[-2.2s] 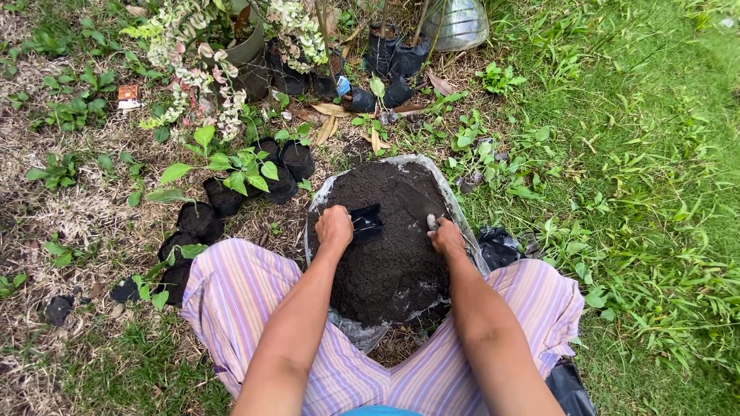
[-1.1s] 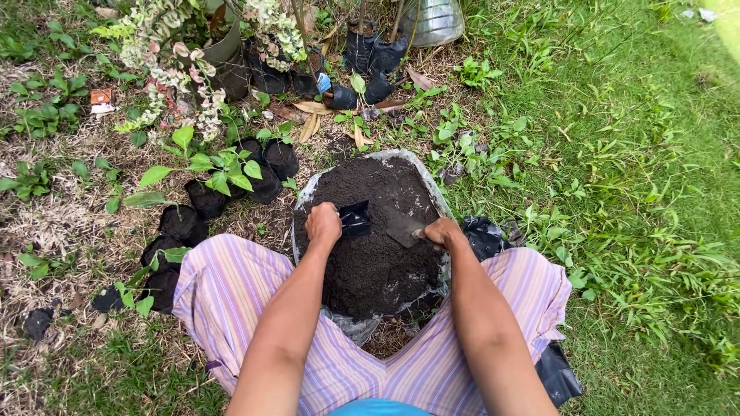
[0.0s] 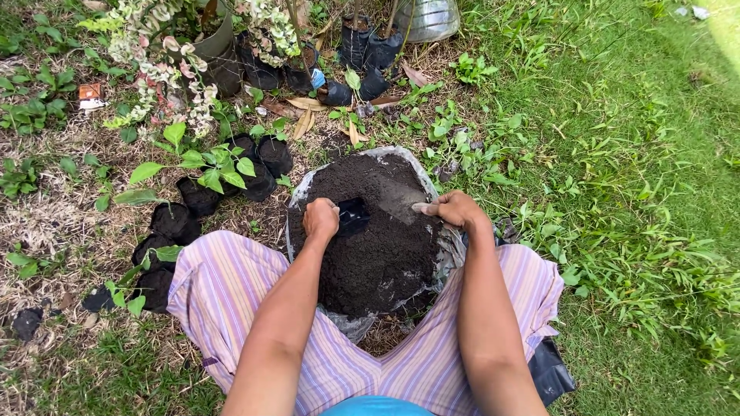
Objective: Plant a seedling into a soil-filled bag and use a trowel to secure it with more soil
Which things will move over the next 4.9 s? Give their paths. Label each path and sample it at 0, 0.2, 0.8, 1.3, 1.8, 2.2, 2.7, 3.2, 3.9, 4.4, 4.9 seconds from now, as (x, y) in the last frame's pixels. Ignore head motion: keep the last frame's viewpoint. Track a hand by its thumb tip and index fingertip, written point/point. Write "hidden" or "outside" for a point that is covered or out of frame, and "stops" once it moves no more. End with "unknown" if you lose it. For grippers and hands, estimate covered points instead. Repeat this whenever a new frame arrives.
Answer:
metal hand trowel: (400, 202) (388, 202) (382, 199) (371, 194) (399, 182) (408, 199) (413, 211) (406, 222) (403, 225) (398, 223) (400, 198)
left hand: (337, 209)/(335, 209) (338, 210)/(339, 212) (338, 210)/(339, 212) (329, 211)/(338, 214) (324, 209)/(328, 204) (334, 211)/(331, 203) (333, 215)/(333, 204) (330, 215)/(333, 206) (338, 215)/(332, 207) (343, 215)/(327, 208) (346, 230)/(346, 225)
right hand: (423, 209)/(430, 215) (414, 213)/(420, 216) (405, 219)/(415, 207) (408, 217)/(407, 197) (418, 204)/(428, 189) (434, 218)/(433, 209) (435, 225)/(440, 219) (429, 228)/(435, 230) (419, 230)/(426, 220) (418, 231)/(427, 236) (423, 213)/(427, 207)

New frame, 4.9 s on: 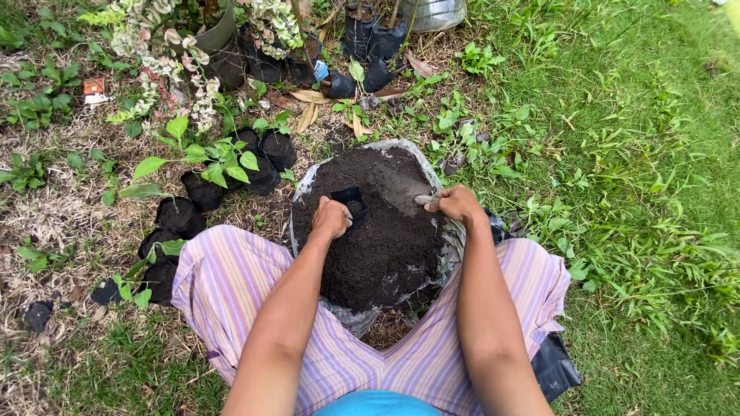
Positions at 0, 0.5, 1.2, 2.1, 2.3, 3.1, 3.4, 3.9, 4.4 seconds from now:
metal hand trowel: (405, 193) (381, 191) (381, 176) (387, 177) (389, 184) (400, 212) (399, 214) (401, 219) (403, 197)
left hand: (350, 225)/(350, 221) (342, 212)/(326, 208) (334, 215)/(328, 211) (330, 211)/(333, 211) stops
right hand: (428, 208)/(432, 203) (407, 211)/(409, 198) (415, 202)/(413, 182) (419, 201)/(408, 186) (422, 197)/(410, 186) (427, 230)/(419, 214) (423, 221)/(426, 218) (418, 221)/(435, 220) (422, 205)/(433, 202)

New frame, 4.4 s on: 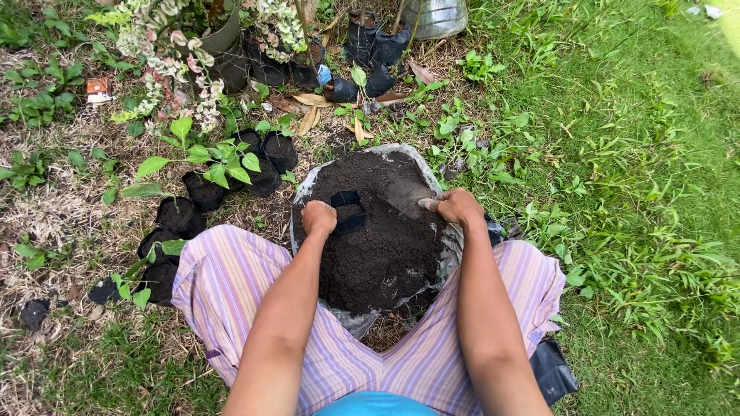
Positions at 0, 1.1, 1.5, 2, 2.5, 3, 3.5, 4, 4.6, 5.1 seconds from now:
metal hand trowel: (406, 200) (373, 190) (371, 191) (402, 180) (380, 188) (394, 201) (404, 197) (401, 215) (401, 224) (404, 210)
right hand: (425, 207)/(436, 204) (402, 210)/(403, 193) (420, 203)/(408, 192) (432, 204)/(427, 192) (412, 199)/(403, 195) (424, 198)/(422, 201) (427, 215)/(423, 205) (423, 230)/(420, 218) (419, 222)/(425, 221) (422, 214)/(436, 223)

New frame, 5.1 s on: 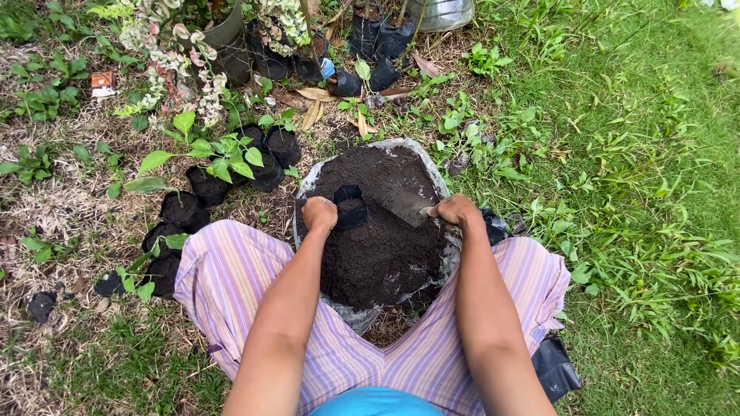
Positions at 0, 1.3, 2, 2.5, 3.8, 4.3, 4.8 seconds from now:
metal hand trowel: (408, 207) (371, 184) (402, 174) (405, 173) (397, 194) (400, 204) (400, 212)
right hand: (426, 212)/(440, 220) (420, 199)/(408, 187) (422, 200)/(427, 183) (427, 204)/(420, 187) (433, 214)/(417, 201) (412, 209)/(423, 209) (422, 212)/(432, 222)

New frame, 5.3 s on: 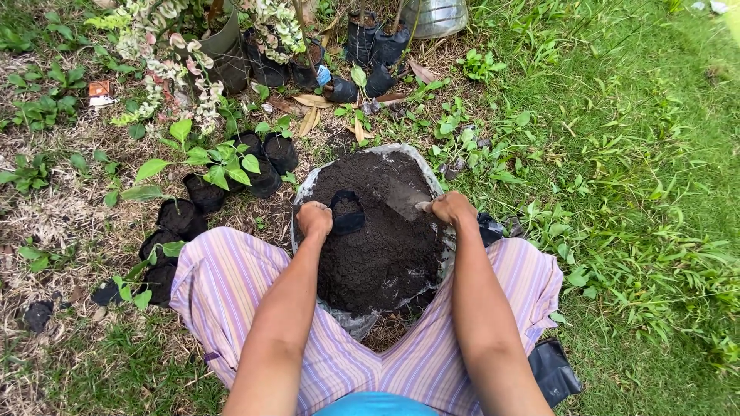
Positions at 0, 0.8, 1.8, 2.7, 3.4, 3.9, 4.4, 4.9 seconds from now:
metal hand trowel: (405, 201) (376, 191) (365, 194) (384, 180) (440, 208) (427, 223) (431, 245) (424, 247)
right hand: (420, 207)/(434, 209) (399, 203)/(409, 191) (412, 196)/(400, 188) (417, 202)/(419, 181) (468, 201)/(471, 197) (457, 209)/(459, 210) (453, 238)/(461, 230) (440, 242)/(453, 238)

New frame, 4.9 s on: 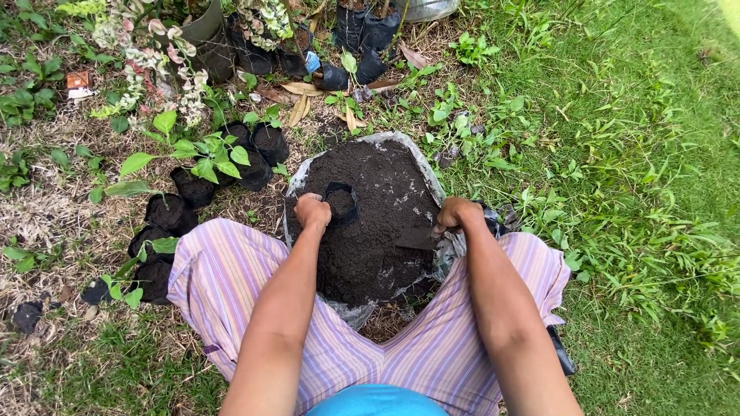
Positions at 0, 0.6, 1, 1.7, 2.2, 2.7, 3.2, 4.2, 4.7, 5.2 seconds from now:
metal hand trowel: (419, 237) (407, 224) (400, 183) (409, 206) (403, 226) (404, 221) (407, 198) (366, 188) (360, 179) (362, 183)
right hand: (435, 231)/(447, 227) (422, 226)/(435, 222) (426, 197)/(431, 193) (418, 210)/(429, 209) (425, 235)/(424, 226) (421, 228)/(435, 223) (428, 210)/(433, 206) (394, 206)/(401, 188) (408, 191)/(399, 180) (411, 197)/(401, 183)

